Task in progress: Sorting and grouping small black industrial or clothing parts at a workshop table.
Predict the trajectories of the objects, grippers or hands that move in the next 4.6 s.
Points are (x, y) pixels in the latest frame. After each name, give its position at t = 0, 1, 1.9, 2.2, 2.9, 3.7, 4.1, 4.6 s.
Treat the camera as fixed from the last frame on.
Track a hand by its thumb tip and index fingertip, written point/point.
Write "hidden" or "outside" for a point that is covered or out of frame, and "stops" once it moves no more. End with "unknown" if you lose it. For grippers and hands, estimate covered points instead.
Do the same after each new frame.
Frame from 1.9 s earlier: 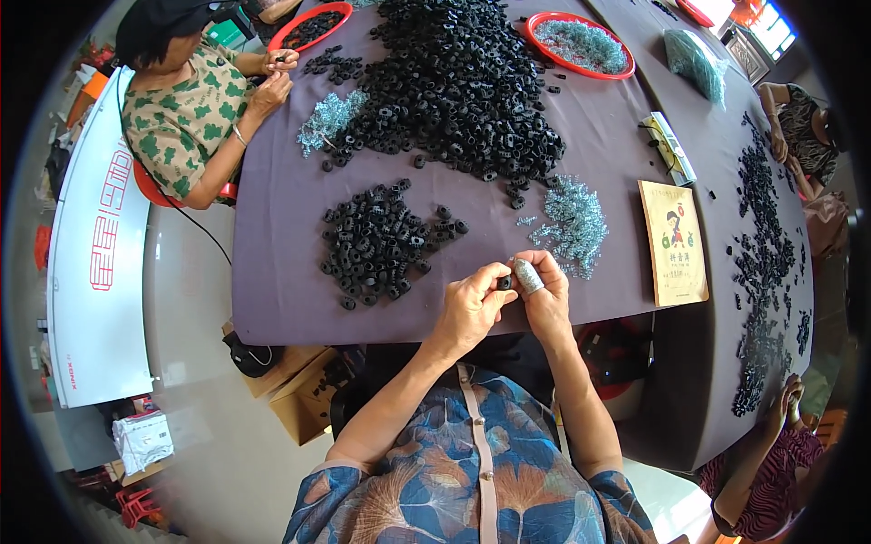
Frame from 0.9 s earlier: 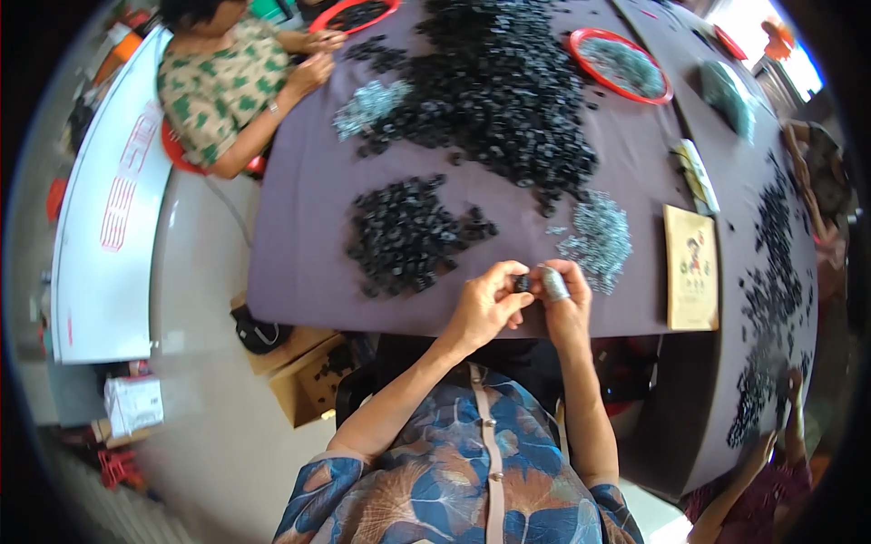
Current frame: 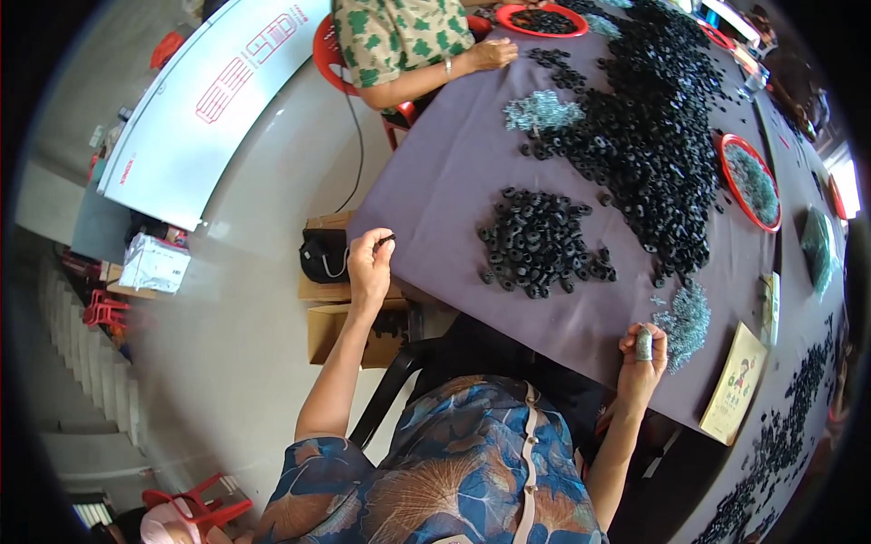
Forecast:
black plastic cord-lock piece: (386, 239) (405, 229) stops
black plastic cord-lock piece: hidden hidden hidden (597, 278) (596, 289) (594, 299) (600, 314) (598, 323)
tiny metal spring: hidden (621, 326) (615, 324) (614, 325) (612, 326) (611, 326) (608, 325) (602, 327)
left hand: (391, 243)/(388, 233) (606, 280)/(610, 265) (590, 289)/(598, 274) (593, 285)/(600, 269) (596, 296)/(597, 281) (592, 303)/(600, 293) (597, 321)/(607, 309) (593, 325)/(603, 318)
right hand: (645, 334)/(645, 329) (623, 335)/(625, 327) (616, 333)/(620, 328) stops

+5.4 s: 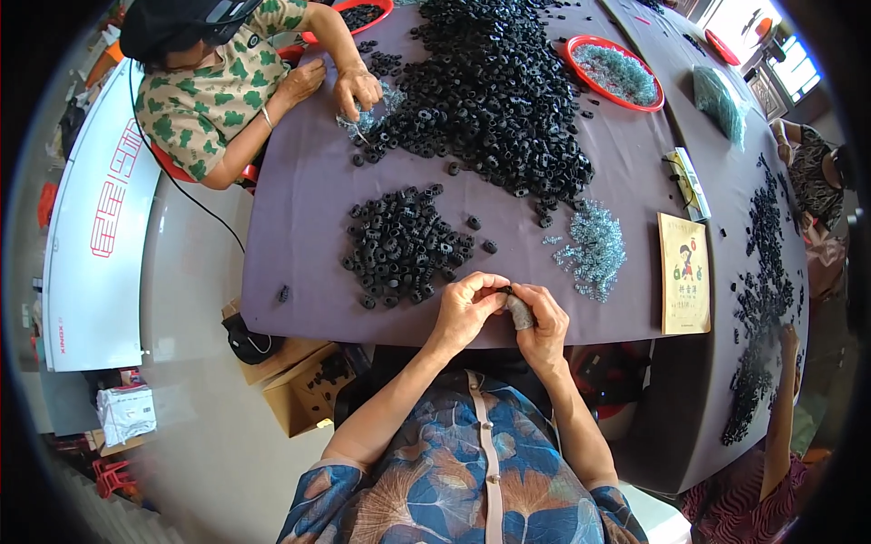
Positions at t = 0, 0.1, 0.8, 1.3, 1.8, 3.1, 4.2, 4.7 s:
black plastic cord-lock piece: (505, 290) (505, 289) (507, 273) (510, 277) (511, 277) (512, 277) (503, 274) (510, 267)
left hand: (503, 294)/(506, 284) (503, 293)/(506, 283) (508, 279)/(511, 269) (511, 283)/(509, 272) (512, 283)/(511, 273) (512, 283)/(511, 272) (506, 281)/(504, 273) (512, 274)/(513, 265)
right hand: (519, 308)/(517, 286) (517, 308)/(516, 285) (525, 302)/(514, 272) (558, 238)/(551, 219) (534, 225)/(521, 202) (524, 207)/(513, 187) (536, 235)/(528, 217) (535, 283)/(536, 269)

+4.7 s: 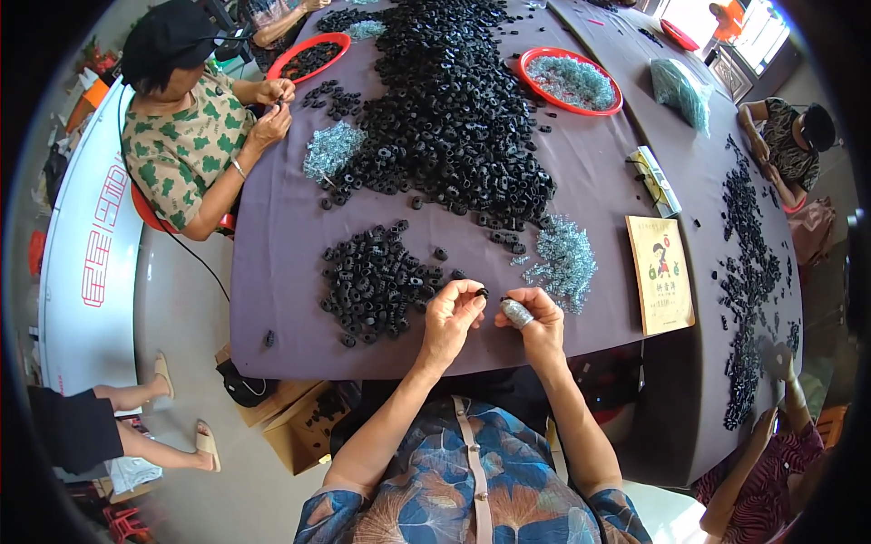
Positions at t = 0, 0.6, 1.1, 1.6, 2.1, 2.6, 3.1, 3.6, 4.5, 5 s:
black plastic cord-lock piece: (480, 292) (494, 300) (493, 303) (490, 297) (487, 298) (486, 300) (489, 302) (492, 307) stops
small black plastic insert: (504, 299) (499, 300) (498, 306) (494, 302) (491, 305) (489, 308) (490, 309) (492, 313) (501, 313) (500, 313)
right hand: (507, 305)/(507, 291) (511, 304)/(508, 295) (503, 316)/(503, 306) (498, 314)/(499, 307) (490, 318)/(495, 305) (487, 322)/(499, 298) (480, 321)/(486, 291) (484, 323)/(491, 293) (493, 322)/(496, 299) (493, 319)/(498, 299)

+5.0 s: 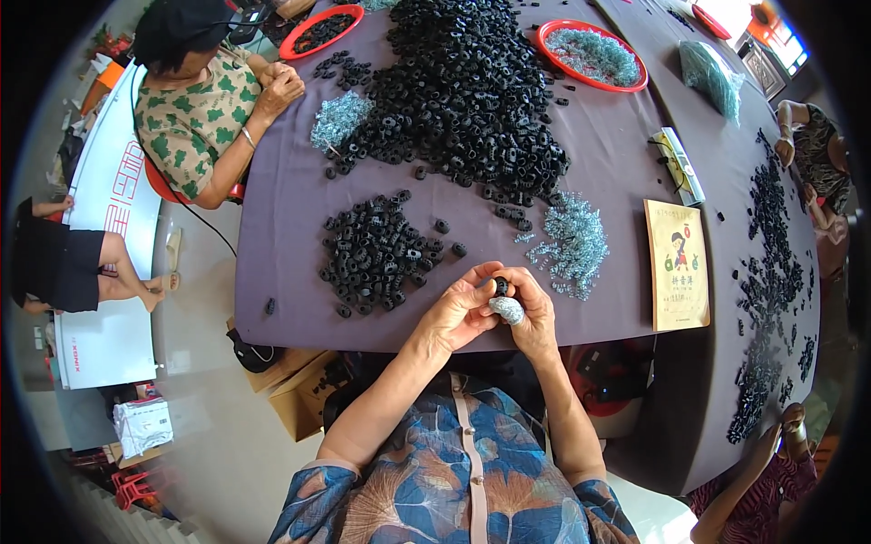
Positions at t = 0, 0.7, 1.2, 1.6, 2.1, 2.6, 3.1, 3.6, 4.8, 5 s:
left hand: (486, 284)/(499, 266) (485, 283)/(497, 266) (484, 279)/(493, 263) (483, 280)/(493, 262) (484, 284)/(493, 263) (485, 282)/(489, 265) (478, 277)/(480, 262) (481, 276)/(481, 264) (481, 283)/(482, 273) (481, 282)/(481, 273)

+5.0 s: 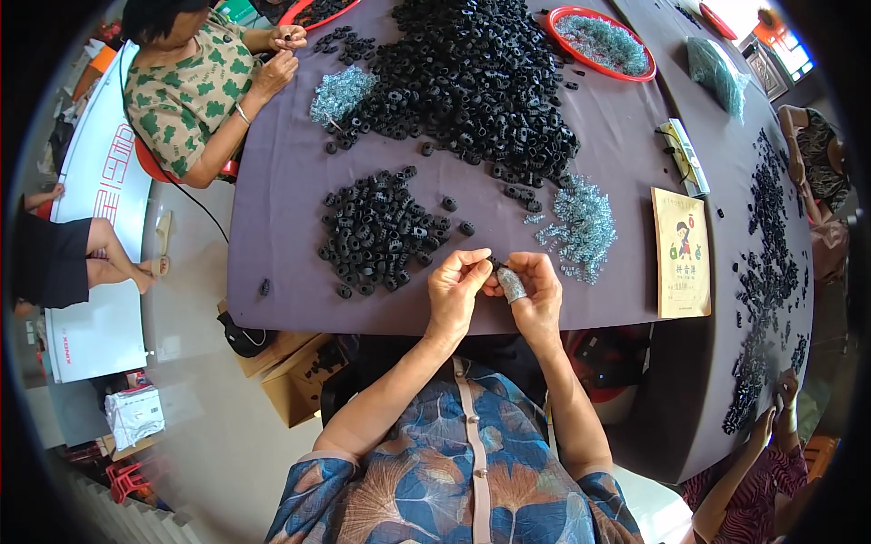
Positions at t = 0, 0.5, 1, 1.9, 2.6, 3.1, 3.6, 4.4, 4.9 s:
black plastic cord-lock piece: (493, 262) (495, 266) (494, 263) (502, 278) (504, 278) (507, 278) (529, 269) (386, 264) (313, 262)
small black plastic insert: (497, 267) (498, 270) (497, 268) (501, 283) (503, 284) (505, 282) (527, 273) hidden hidden
left hand: (487, 263)/(488, 253) (491, 267)/(492, 257) (490, 263)/(492, 250) (492, 266)/(505, 249) (492, 272)/(503, 247) (496, 274)/(506, 250) (482, 254)/(510, 258) (498, 269)/(509, 255) (331, 266)/(319, 258)
right hand: (508, 274)/(507, 266) (506, 278)/(505, 271) (501, 277)/(506, 270) (485, 296)/(498, 264) (485, 295)/(499, 265) (491, 287)/(502, 269) (504, 277)/(526, 259) (496, 291)/(505, 263) (514, 279)/(516, 258)

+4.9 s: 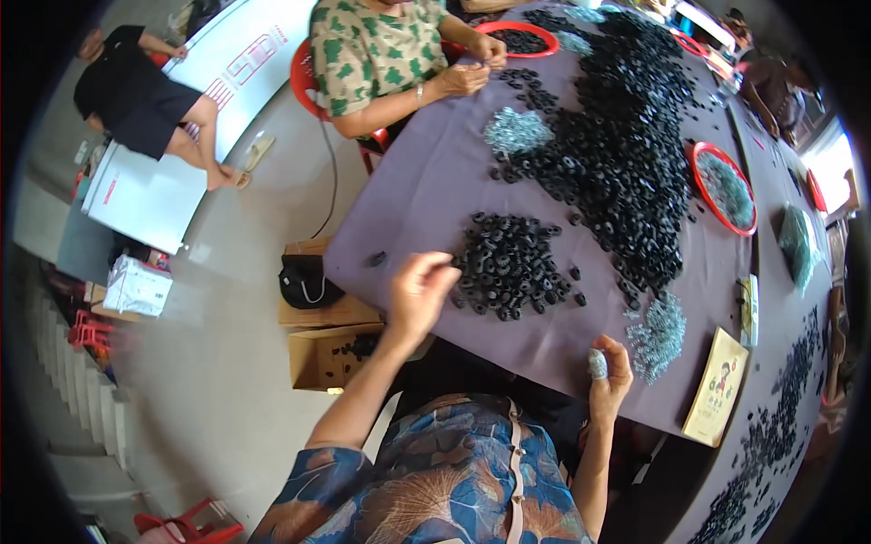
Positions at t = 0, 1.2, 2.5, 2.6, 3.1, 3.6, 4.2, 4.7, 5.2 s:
black plastic cord-lock piece: (450, 262) (396, 257) stops
black plastic cord-lock piece: (580, 299) (580, 299) (580, 299) (580, 299) hidden hidden (581, 333) stops
left hand: (454, 273)/(448, 260) (397, 258)/(395, 248) (588, 349)/(587, 345) (588, 346)/(584, 346) (577, 308)/(586, 297) (568, 305)/(582, 298) (575, 327)/(582, 319) (574, 333)/(581, 323) (572, 332)/(577, 328)
right hand: (593, 353)/(601, 337) (620, 334)/(618, 312) (590, 368)/(598, 358) (589, 367)/(596, 355) (592, 359)/(599, 351) (588, 362)/(596, 351) (583, 356)/(590, 348) (579, 355)/(588, 346) (577, 349)/(586, 347)

